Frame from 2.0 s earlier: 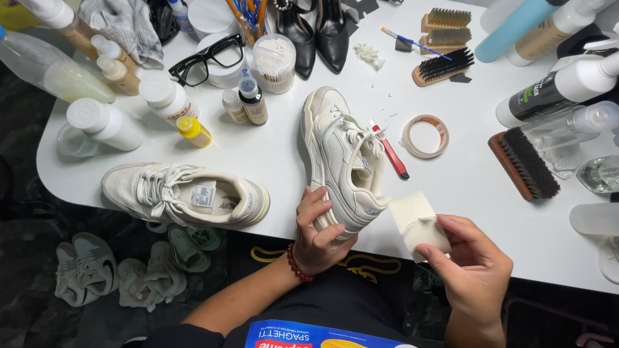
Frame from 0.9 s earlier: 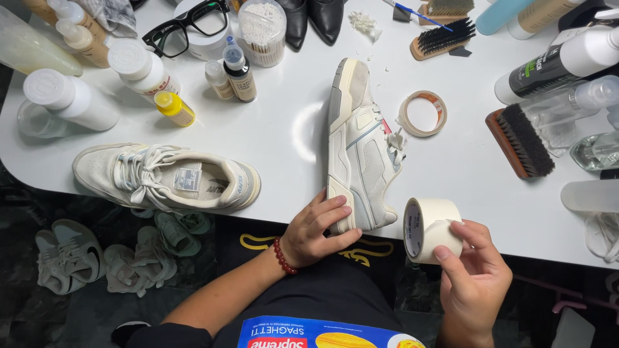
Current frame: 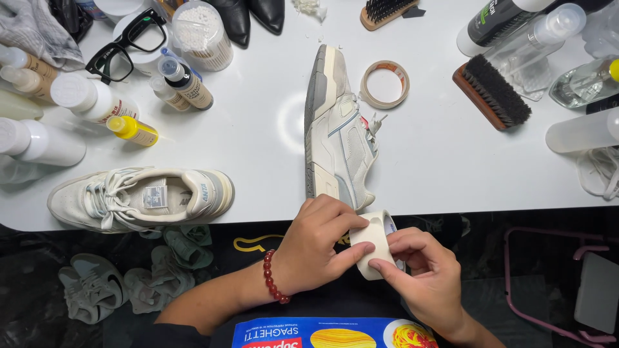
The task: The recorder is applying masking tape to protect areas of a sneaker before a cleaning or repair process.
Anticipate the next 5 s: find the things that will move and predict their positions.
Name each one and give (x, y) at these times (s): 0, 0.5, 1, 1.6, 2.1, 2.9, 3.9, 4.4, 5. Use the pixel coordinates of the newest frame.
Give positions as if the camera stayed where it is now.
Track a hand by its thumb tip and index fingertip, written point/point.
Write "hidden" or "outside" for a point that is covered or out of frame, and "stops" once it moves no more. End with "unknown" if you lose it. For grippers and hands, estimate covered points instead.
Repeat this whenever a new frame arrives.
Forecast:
wide cream masking tape roll: (374, 245) (376, 246) (371, 260) (373, 276) (381, 295) (364, 269) (361, 263) stops
left hand: (369, 250)/(363, 226) (358, 243)/(355, 224) (356, 250)/(349, 237) (372, 261)/(362, 245) (372, 288)/(365, 278) (359, 170)/(349, 153) (358, 166)/(353, 148) stops
right hand: (376, 264)/(387, 248) (375, 271)/(384, 252) (362, 295)/(382, 232) (360, 287)/(360, 243) (362, 306)/(355, 282) (369, 235)/(351, 236) (364, 230)/(351, 236) (362, 232)/(350, 236) (360, 232)/(349, 236)

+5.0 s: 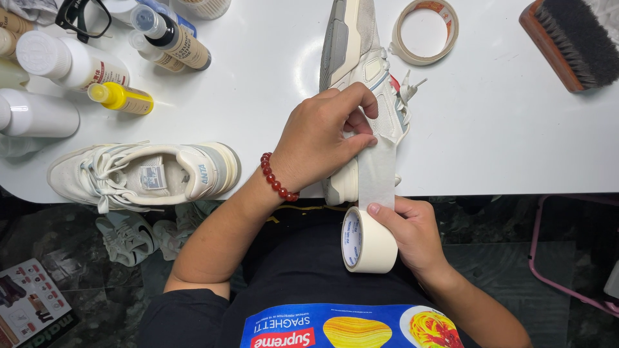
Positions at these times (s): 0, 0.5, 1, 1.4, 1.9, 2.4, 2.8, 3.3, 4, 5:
white sneaker with blue trim: (362, 77) (362, 77) (362, 77) (362, 77) (362, 77) (362, 77) (362, 77) (362, 77) (356, 98) (356, 96)
left hand: (373, 139)/(368, 116) (373, 140)/(368, 120) (373, 139)/(370, 121) (375, 140)/(370, 120) (372, 139)/(371, 114) (369, 140)/(377, 118) (363, 136)/(373, 116) (348, 173)/(352, 158) (347, 199)/(357, 173) (357, 178)/(350, 142)

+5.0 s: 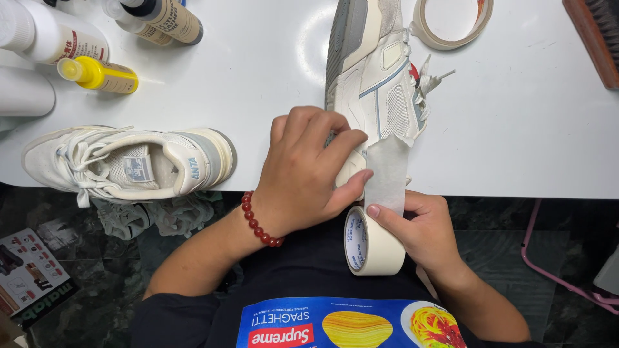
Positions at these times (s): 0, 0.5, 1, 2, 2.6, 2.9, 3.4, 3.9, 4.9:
white sneaker with blue trim: (373, 92) (375, 89) (371, 90) (371, 93) (368, 93) (370, 95) (361, 98) stops
wide cream masking tape roll: (374, 242) (373, 241) (371, 240) (370, 241) (367, 243) (366, 240) (365, 244) (363, 244) (360, 246)
left hand: (365, 178)/(360, 138) (368, 148)/(359, 147) (366, 145)/(359, 139) (369, 144)/(362, 142) (363, 164)/(378, 114) (343, 159)/(350, 129) (346, 196)/(349, 177) (341, 199)/(347, 186) (346, 192)/(346, 200)
right hand: (373, 211)/(368, 205) (372, 210)/(365, 207) (369, 209)/(364, 204) (367, 209)/(362, 206) (365, 211)/(358, 207) (364, 211)/(358, 207) (364, 211)/(355, 209) (361, 208)/(355, 209) (360, 208)/(355, 209)

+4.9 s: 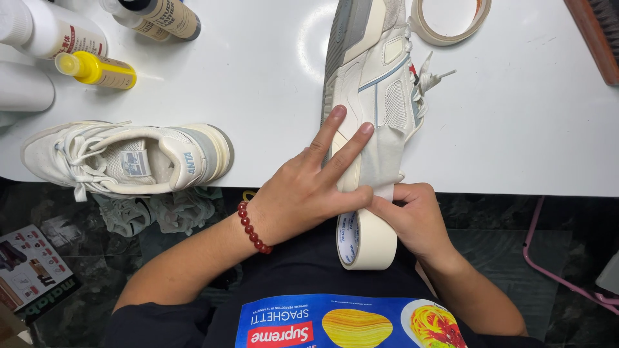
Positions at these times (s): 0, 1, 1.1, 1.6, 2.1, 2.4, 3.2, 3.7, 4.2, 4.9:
white sneaker with blue trim: (371, 87) (372, 87) (373, 86) (379, 86) (381, 87) (376, 88) (372, 110) (369, 122) (367, 125) (362, 126)
wide cream masking tape roll: (367, 238) (370, 235) (370, 235) (384, 257) (396, 263) (406, 273) (405, 294) (398, 304) stops
left hand: (354, 181)/(353, 188) (344, 183)/(359, 178) (349, 184)/(362, 174) (348, 204)/(372, 176) (373, 215)/(376, 177) (372, 214)/(375, 181) (371, 248)/(370, 209) (359, 256)/(362, 222) (346, 267)/(374, 228) (344, 262)/(355, 221)
right hand: (367, 199)/(361, 201) (367, 198)/(359, 199) (367, 197)/(359, 198) (383, 212)/(372, 217) (389, 218)/(383, 223) (401, 225)/(389, 225) (403, 256)/(388, 250) (395, 269)/(386, 265) (390, 272)/(384, 269) (387, 276)/(385, 275)

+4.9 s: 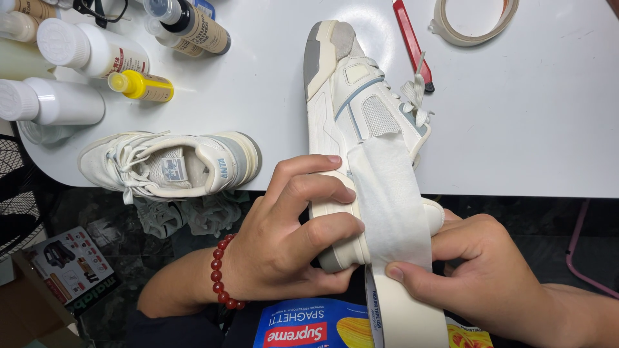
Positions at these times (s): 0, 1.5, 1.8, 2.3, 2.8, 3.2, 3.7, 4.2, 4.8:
white sneaker with blue trim: (366, 133) (348, 140) (351, 138) (355, 136) (361, 133) (363, 133) (359, 136) (351, 138) (351, 136)
wide cream masking tape roll: (406, 311) (412, 327) (414, 326) (412, 322) (408, 316) (405, 311) (401, 310) (398, 315) (393, 308)
left hand: (351, 264)/(358, 223) (348, 233)/(366, 206) (347, 231)/(363, 208) (356, 249)/(358, 214) (353, 259)/(357, 225) (355, 245)/(357, 235) (352, 258)/(359, 203) (343, 261)/(352, 221) (345, 241)/(357, 235)
right hand: (395, 279)/(393, 278) (417, 296)/(391, 282) (408, 295)/(396, 289) (409, 291)/(401, 282) (401, 288)/(398, 279) (398, 282)/(403, 280) (393, 281)/(390, 273) (393, 285)/(393, 279) (386, 277)/(391, 273)

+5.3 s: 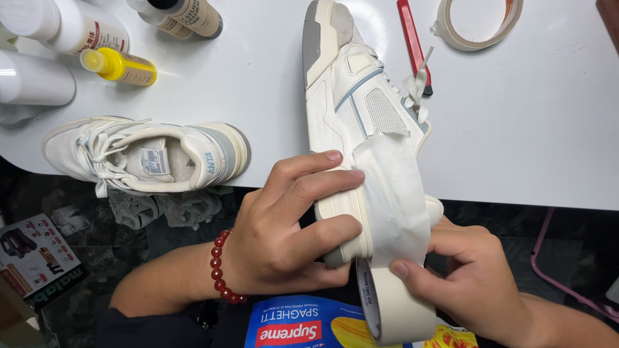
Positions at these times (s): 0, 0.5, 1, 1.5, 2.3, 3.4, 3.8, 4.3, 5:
white sneaker with blue trim: (366, 126) (357, 146) (342, 139) (342, 140) (340, 142) (346, 139) (341, 147) (339, 147) (362, 132)
wide cream masking tape roll: (396, 302) (366, 312) (366, 312) (366, 312) (366, 312) (366, 312) (366, 312) (366, 312) (404, 282)
left hand: (351, 256)/(351, 223) (339, 264)/(334, 240) (331, 268)/(324, 240) (333, 277)/(314, 241) (332, 276)/(312, 241) (335, 273)/(318, 240) (325, 278)/(294, 237) (325, 277)/(289, 240) (357, 247)/(376, 213)
right hand: (399, 269)/(391, 252) (418, 241)/(414, 217) (384, 255)/(360, 226) (380, 301)/(360, 272) (374, 270)/(351, 240) (378, 291)/(365, 273) (365, 287)/(367, 290) (385, 312)/(396, 283) (418, 291)/(416, 258)

